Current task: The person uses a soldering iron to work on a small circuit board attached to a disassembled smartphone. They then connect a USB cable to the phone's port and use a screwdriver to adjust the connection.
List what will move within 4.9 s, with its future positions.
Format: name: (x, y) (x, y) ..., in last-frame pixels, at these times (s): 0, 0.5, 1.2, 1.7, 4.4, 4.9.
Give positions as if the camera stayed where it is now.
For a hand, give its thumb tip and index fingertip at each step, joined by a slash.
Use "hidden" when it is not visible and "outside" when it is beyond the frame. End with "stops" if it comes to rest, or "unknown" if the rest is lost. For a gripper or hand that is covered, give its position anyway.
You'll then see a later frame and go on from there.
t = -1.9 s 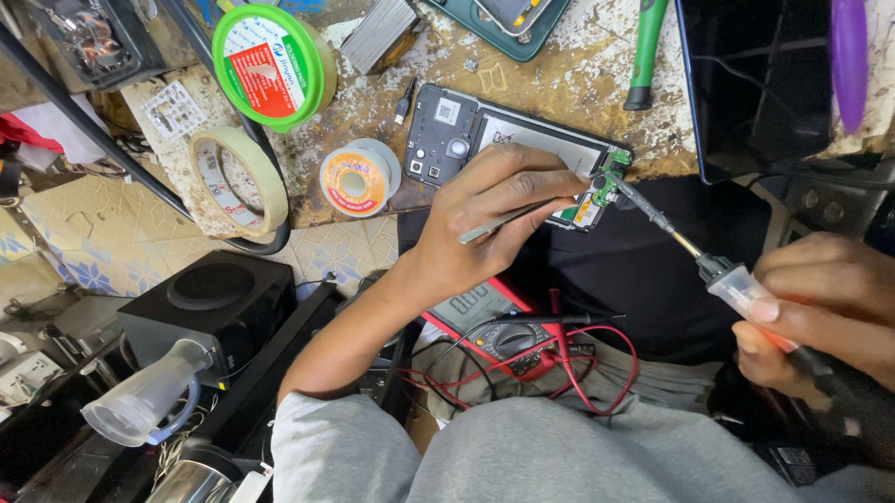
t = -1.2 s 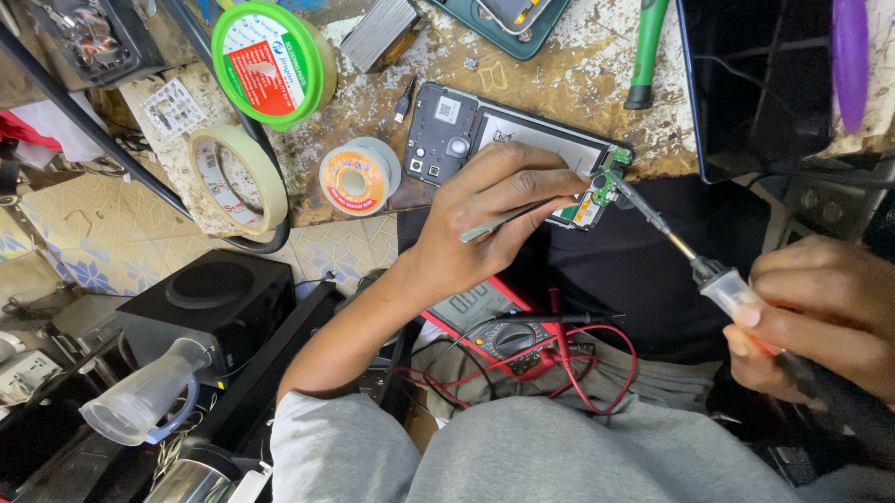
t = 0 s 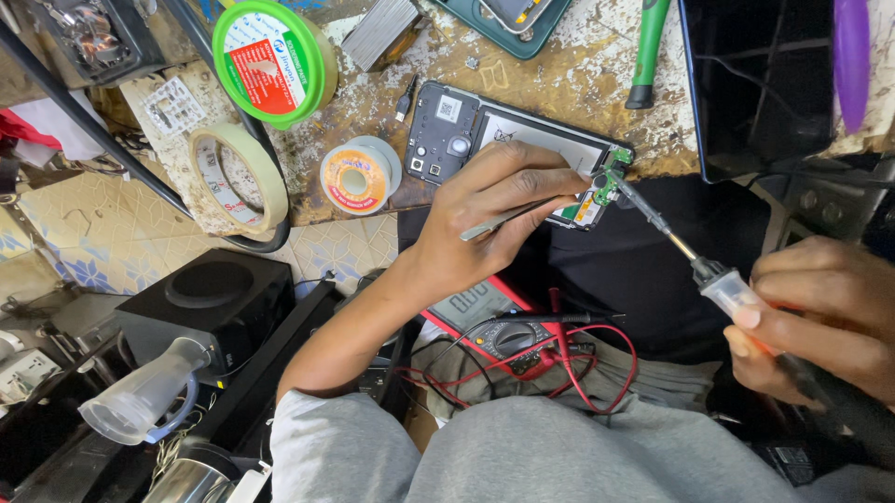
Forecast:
metal tweezers: (506, 217) (505, 216) (508, 217) (509, 216) (211, 206) (210, 223)
small green circuit board: (610, 176) (608, 177) (611, 177) (614, 176) (538, 398) (538, 398)
left hand: (558, 206)/(584, 185) (557, 204)/(585, 185) (559, 205)/(587, 185) (560, 205)/(586, 186) (221, 224)/(202, 208) (221, 233)/(208, 223)

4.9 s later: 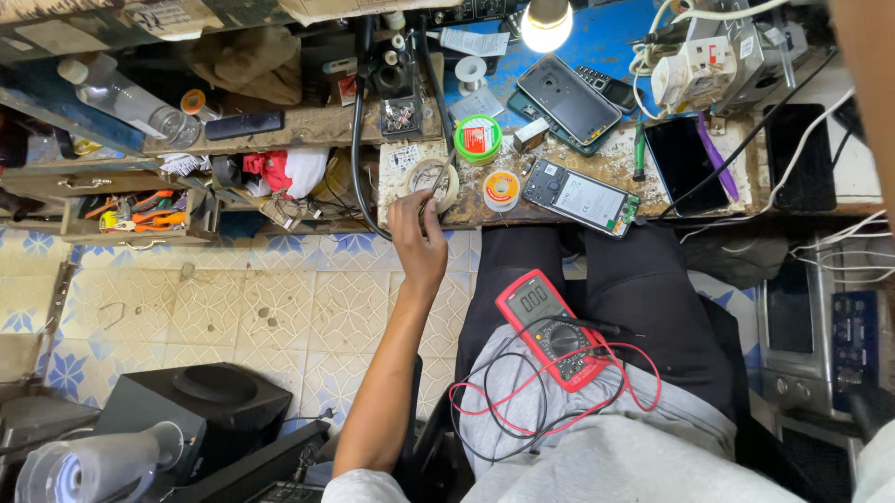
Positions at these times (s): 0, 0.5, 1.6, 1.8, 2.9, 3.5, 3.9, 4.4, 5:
disassembled smartphone: (580, 197) (584, 184) (580, 177) (580, 177) (589, 168) stops
black USB cable: hidden hidden (627, 226) (624, 243) (629, 221) (640, 208) stops
left hand: (431, 200)/(432, 190) (469, 115)/(470, 103) (592, 215)/(590, 217) (595, 214)/(598, 221) (591, 212)/(590, 218) (564, 208)/(572, 180) (567, 212)/(576, 188) (577, 215)/(586, 192) (588, 223)/(602, 200)

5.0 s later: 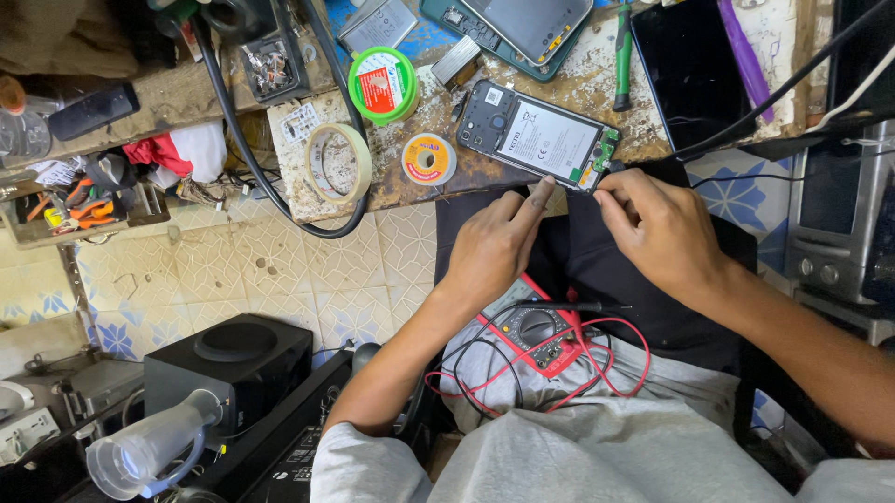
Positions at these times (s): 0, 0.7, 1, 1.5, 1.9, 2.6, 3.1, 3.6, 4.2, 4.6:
small green circuit board: (604, 151) (604, 151) (604, 151) (604, 151) (604, 151) (604, 151) (606, 140) (609, 130) (607, 131) (606, 137)
black USB cable: (615, 168) (614, 165) (614, 164) (615, 163) (614, 159) (614, 156) (747, 166) stops
left hand: (538, 213)/(553, 180) (543, 213)/(559, 179) (544, 217)/(557, 180) (552, 218)/(567, 182) (562, 215)/(568, 177) (563, 218)/(572, 180) (572, 213)/(570, 182) (550, 214)/(572, 178) (596, 161)/(577, 157) (593, 161)/(580, 160)
right hand: (602, 194)/(604, 186) (605, 193)/(605, 185) (610, 191)/(618, 186) (611, 186)/(618, 181) (611, 181)/(621, 176) (610, 178)/(620, 174) (607, 161)/(607, 158) (608, 146)/(600, 138) (611, 143)/(597, 135) (613, 142)/(602, 130)

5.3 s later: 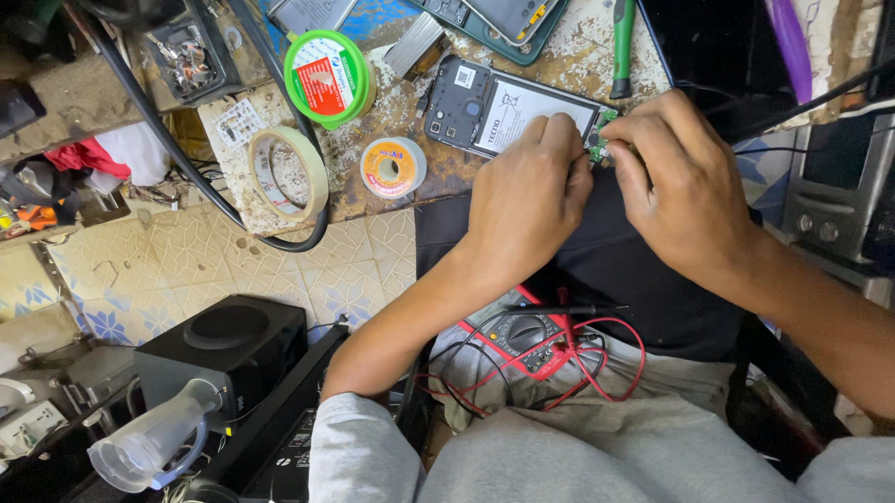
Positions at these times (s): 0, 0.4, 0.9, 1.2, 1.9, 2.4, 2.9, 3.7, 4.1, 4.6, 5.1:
disassembled smartphone: (520, 113) (513, 107) (500, 103) (500, 99) (495, 98) (497, 95) (496, 90) (501, 88) (500, 86) (501, 88) (505, 115)
small green circuit board: (597, 141) (594, 155) (594, 157) (597, 153) hidden hidden hidden (604, 120) (602, 123) (600, 121) (599, 145)
black USB cable: (766, 149) (766, 149) (766, 149) (766, 149) hidden hidden hidden (614, 145) stops
left hand: (584, 159)/(568, 158) (571, 157)/(559, 152) (568, 152)/(551, 150) (568, 152)/(549, 145) (573, 138)/(563, 110) (574, 130)/(567, 108) (571, 130)/(563, 112) (568, 134)/(556, 119) (560, 134)/(554, 117) (558, 127)/(552, 112) (579, 155)/(559, 156)
right hand: (617, 139)/(608, 133) (612, 147)/(600, 142) (612, 144)/(605, 136) (612, 143)/(606, 134) (617, 138)/(599, 126) (618, 131)/(595, 123) (622, 131)/(599, 125) (623, 174)/(621, 169) (622, 175)/(620, 172) (624, 175)/(616, 176) (625, 170)/(621, 164)

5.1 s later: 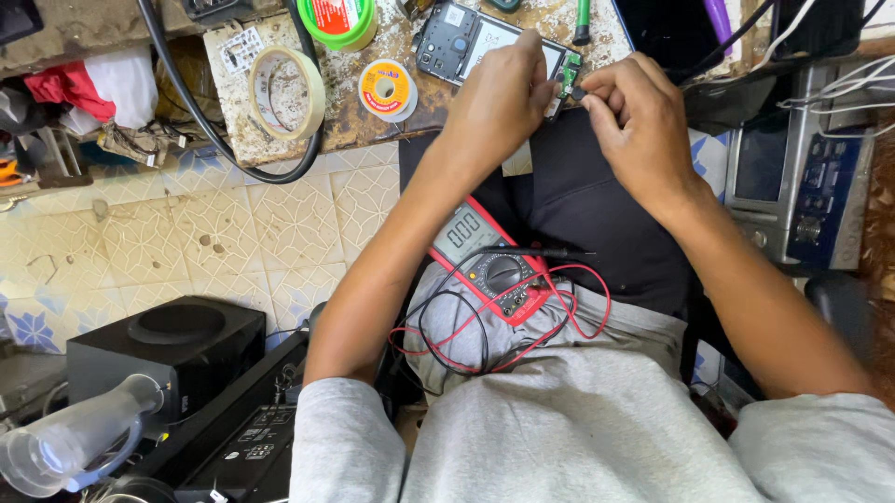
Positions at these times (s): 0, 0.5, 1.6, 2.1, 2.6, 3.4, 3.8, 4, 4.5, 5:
disassembled smartphone: (492, 47) (502, 57) (483, 91) (487, 89) stops
small green circuit board: (569, 77) (570, 72) (546, 126) (545, 132) stops
black USB cable: (578, 95) (578, 91) (551, 144) (549, 155) (551, 158) (562, 149) (565, 145) (565, 146) (561, 149) (558, 151)
left hand: (552, 89)/(536, 85) (559, 115)/(573, 133) (531, 155)/(533, 162) (541, 148)/(534, 173) (542, 150)/(534, 172) (541, 159)/(538, 176) stops
right hand: (590, 97)/(587, 88) (591, 92)/(589, 89) (559, 147)/(558, 138) (555, 160)/(556, 151) (554, 164)/(557, 154) (571, 152)/(572, 145) (576, 148)/(579, 138) (573, 150)/(575, 140) (571, 151)/(568, 144) (567, 151)/(561, 143)

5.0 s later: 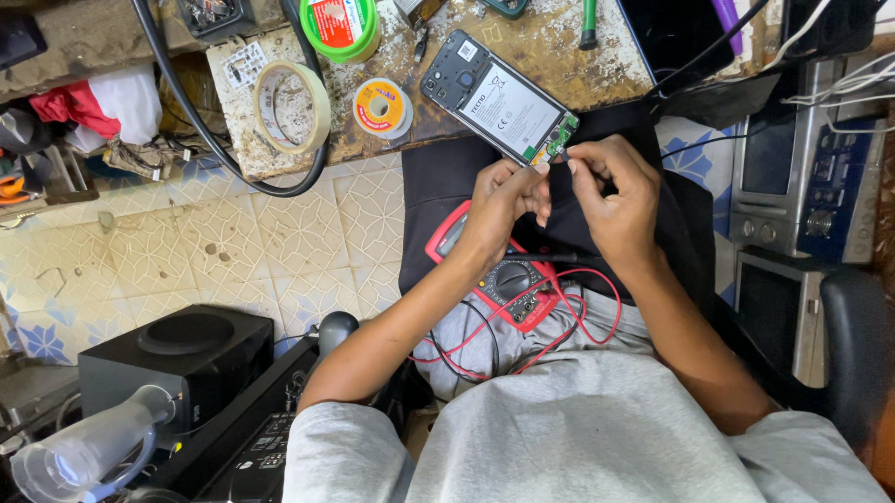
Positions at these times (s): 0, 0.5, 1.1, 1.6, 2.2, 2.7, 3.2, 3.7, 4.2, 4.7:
disassembled smartphone: (498, 99) (498, 95) (499, 92) (501, 95) (503, 96) (498, 99) (501, 99) (505, 97) (526, 100) (528, 98)
small green circuit board: (559, 137) (559, 137) (559, 136) (559, 141) (561, 141) (558, 142) (561, 144) (565, 147) (569, 163) (566, 167)
black USB cable: (566, 156) (565, 160) (564, 161) (570, 163) (560, 172) (561, 164) (563, 169) (598, 156) (610, 155) (606, 155)
left hand: (546, 166)/(544, 185) (551, 158)/(546, 181) (549, 151)/(550, 175) (551, 155)/(543, 183) (549, 158)/(543, 186) (547, 155)/(547, 180) (549, 157)/(548, 182) (550, 160)/(546, 189) (558, 166)/(562, 195) (558, 171)/(560, 192)
right hand: (575, 157)/(569, 150) (564, 162)/(573, 150) (556, 166)/(565, 154) (577, 145)/(577, 139) (563, 147)/(564, 149) (552, 168)/(562, 161) (553, 171)/(560, 168) (584, 157)/(581, 154) (580, 146)/(571, 158) (578, 154)/(572, 154)

